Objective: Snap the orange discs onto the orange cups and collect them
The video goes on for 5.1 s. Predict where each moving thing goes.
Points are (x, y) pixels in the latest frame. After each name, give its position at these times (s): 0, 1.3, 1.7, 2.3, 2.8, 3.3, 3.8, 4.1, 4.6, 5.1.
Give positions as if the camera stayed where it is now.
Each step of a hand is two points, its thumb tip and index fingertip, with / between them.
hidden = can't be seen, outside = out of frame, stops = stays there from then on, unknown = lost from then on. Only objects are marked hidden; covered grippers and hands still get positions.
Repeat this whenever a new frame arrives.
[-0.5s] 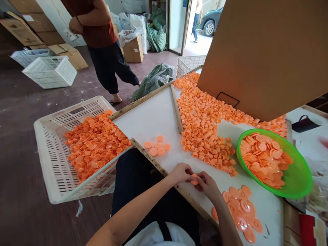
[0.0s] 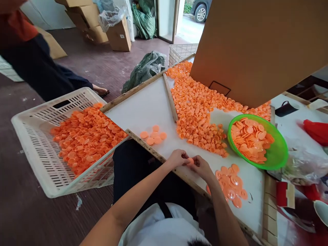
orange cup with disc: (190, 161) (153, 125) stops
small orange cup: hidden hidden (190, 161) (188, 159) (187, 161) (188, 164) (187, 164) (185, 162) (153, 130) (153, 130)
flat orange disc: hidden (238, 168) (224, 161) (194, 161) (188, 158) (188, 161) (187, 162) (186, 160) (153, 129) (153, 129)
left hand: (191, 163)/(189, 160) (182, 137)/(182, 138) (191, 159)/(188, 163) (187, 153)/(187, 157) (188, 157)/(186, 158) (192, 161)/(186, 162) (189, 161)/(186, 162) (189, 160)/(187, 162) (169, 135)/(170, 133) (180, 133)/(182, 130)
right hand: (189, 162)/(192, 162) (238, 168)/(241, 170) (225, 161)/(225, 160) (196, 159)/(197, 159) (189, 157)/(191, 159) (188, 161)/(192, 163) (187, 164)/(191, 163) (187, 162)/(190, 160) (227, 170)/(229, 168) (230, 166)/(232, 167)

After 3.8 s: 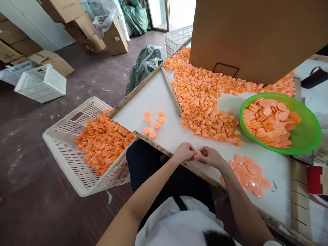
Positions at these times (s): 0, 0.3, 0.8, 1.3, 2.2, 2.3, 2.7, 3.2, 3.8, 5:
small orange cup: (197, 156) (195, 154) (157, 127) stops
flat orange disc: (197, 154) (196, 153) (157, 127) stops
small orange cup: hidden hidden hidden hidden (199, 156) (198, 154) (197, 156) (202, 158) (203, 158) (184, 133)
flat orange disc: hidden hidden hidden (239, 153) (210, 155) (208, 156) (199, 152) (203, 155) (204, 157) (184, 132)
left hand: (198, 153)/(195, 155) (198, 152)/(196, 155) (174, 130)/(174, 127) (186, 126)/(187, 123) (201, 156)/(203, 154) (200, 155)/(201, 152) (201, 152)/(201, 152) (203, 156)/(201, 156) (202, 156)/(201, 156) (182, 137)/(181, 134)
right hand: (196, 157)/(201, 155) (196, 155)/(199, 153) (242, 159)/(245, 156) (245, 154)/(247, 155) (216, 156)/(217, 156) (213, 156)/(215, 157) (202, 153)/(205, 154) (201, 155)/(205, 157) (200, 153)/(204, 156) (201, 150)/(203, 149)

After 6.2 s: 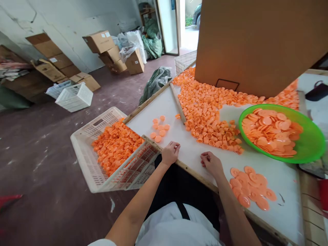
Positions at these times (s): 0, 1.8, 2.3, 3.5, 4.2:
small orange cup: hidden (198, 135) (196, 142) (198, 150) (192, 148)
flat orange disc: hidden (261, 167) (223, 150) (200, 149) (193, 146)
left hand: (179, 146)/(179, 146) (201, 136)/(199, 136) (201, 140)/(199, 139) (196, 144)/(196, 143) (192, 143)/(192, 148)
right hand: (201, 155)/(201, 156) (260, 169)/(257, 170) (223, 147)/(225, 151) (200, 146)/(202, 148) (196, 144)/(197, 149)

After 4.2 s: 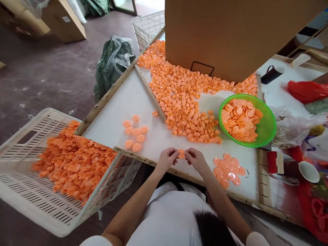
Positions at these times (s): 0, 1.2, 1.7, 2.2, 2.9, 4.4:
small orange cup: (181, 156) (184, 156) (186, 149) (185, 153) (139, 136) (139, 136)
flat orange disc: (181, 153) (184, 154) (186, 147) (185, 151) (139, 135) (139, 135)
flat orange disc: hidden hidden hidden hidden (231, 155) (184, 153)
left hand: (181, 152)/(180, 155) (186, 153)/(185, 154) (186, 146)/(185, 148) (185, 151)/(184, 152) (193, 142)/(195, 139) (183, 153)/(182, 155)
right hand: (185, 152)/(185, 155) (185, 155)/(188, 155) (187, 149)/(188, 153) (185, 154)/(189, 155) (227, 155)/(229, 154) (185, 153)/(186, 155)

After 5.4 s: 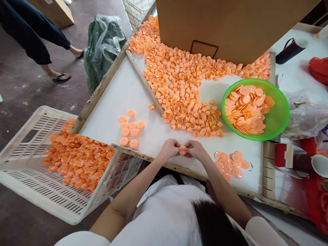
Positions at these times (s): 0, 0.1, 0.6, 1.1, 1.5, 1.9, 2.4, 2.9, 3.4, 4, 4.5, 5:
small orange cup: (182, 152) (182, 152) (181, 150) (139, 133) stops
flat orange disc: (182, 149) (183, 149) (182, 149) (139, 132) stops
small orange cup: hidden hidden hidden hidden hidden (188, 151) (185, 150) (187, 154) (187, 152) (187, 152) (166, 145) (145, 138)
flat orange disc: hidden hidden hidden hidden (241, 155) (202, 148) (192, 151) (187, 151) (187, 151) (187, 151) (166, 144) (145, 137)
left hand: (184, 149)/(180, 150) (184, 149)/(180, 150) (183, 149)/(181, 150) (168, 133)/(169, 129) (196, 138)/(198, 134) (188, 152)/(191, 149) (181, 148)/(183, 149) (187, 153)/(185, 153) (185, 154)/(184, 152) (185, 153)/(185, 152) (159, 137)/(159, 132) (191, 143)/(192, 136)
right hand: (182, 148)/(185, 149) (182, 149)/(185, 149) (180, 152)/(183, 149) (232, 155)/(235, 151) (243, 154)/(240, 151) (202, 147)/(202, 144) (191, 151)/(192, 150) (184, 152)/(187, 151) (185, 155)/(187, 152) (186, 148)/(188, 149) (216, 155)/(220, 152) (224, 152)/(222, 149)

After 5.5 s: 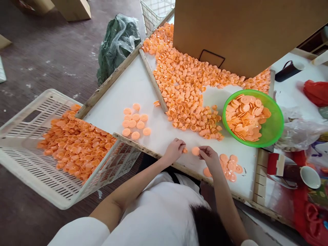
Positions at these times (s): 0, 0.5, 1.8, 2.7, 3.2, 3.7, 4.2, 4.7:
small orange cup: (184, 150) (184, 151) (182, 151) (151, 135) stops
flat orange disc: (196, 151) (185, 149) (183, 149) (151, 134) stops
flat orange disc: hidden hidden hidden (221, 158) (222, 160) (221, 151) (183, 141) (182, 141)
left hand: (183, 145)/(186, 147) (185, 149)/(184, 150) (183, 151)/(182, 150) (169, 128)/(171, 124) (179, 146)/(182, 140) (178, 146)/(181, 142) (179, 141)/(180, 140) (183, 141)/(182, 140)
right hand: (199, 150)/(199, 149) (187, 149)/(187, 149) (183, 150)/(185, 150) (219, 159)/(222, 155) (222, 157)/(224, 157) (223, 152)/(225, 154) (184, 141)/(186, 142) (183, 139)/(185, 140)

